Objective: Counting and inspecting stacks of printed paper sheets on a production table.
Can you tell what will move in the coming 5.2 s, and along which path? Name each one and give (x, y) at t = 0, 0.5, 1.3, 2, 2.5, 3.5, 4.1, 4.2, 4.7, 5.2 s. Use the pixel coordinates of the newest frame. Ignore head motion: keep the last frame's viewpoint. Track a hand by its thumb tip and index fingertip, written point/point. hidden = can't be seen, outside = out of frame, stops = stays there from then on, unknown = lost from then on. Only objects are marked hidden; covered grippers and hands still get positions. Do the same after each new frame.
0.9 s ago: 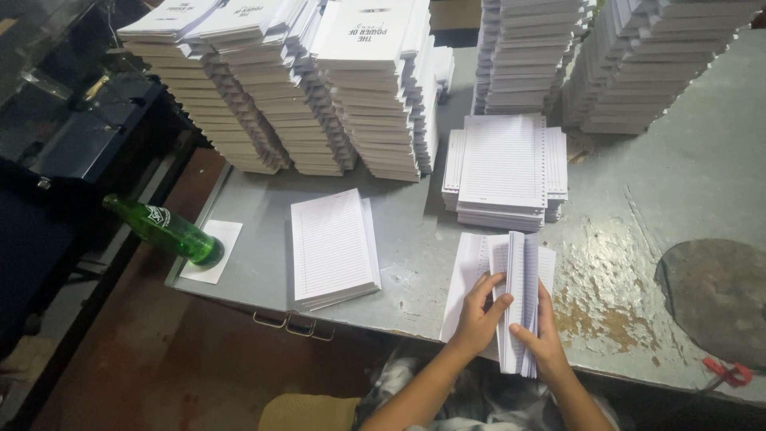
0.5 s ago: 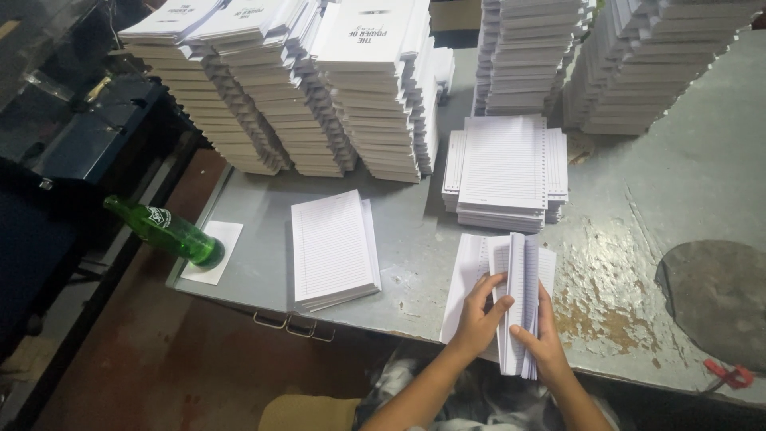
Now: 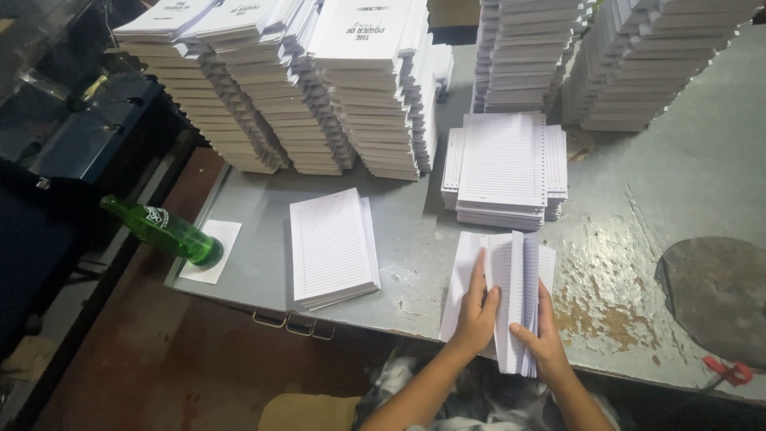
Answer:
left hand: (498, 287)/(488, 252) (510, 293)/(512, 272) (498, 289)/(497, 256) (504, 291)/(497, 262) (516, 297)/(515, 273) (497, 291)/(509, 268) (501, 290)/(512, 277) (503, 289)/(511, 275) (515, 295)/(508, 272) (509, 290)/(508, 271)
right hand: (511, 324)/(532, 277) (508, 325)/(532, 278) (509, 323)/(531, 278) (508, 324)/(532, 278) (495, 327)/(527, 273) stops

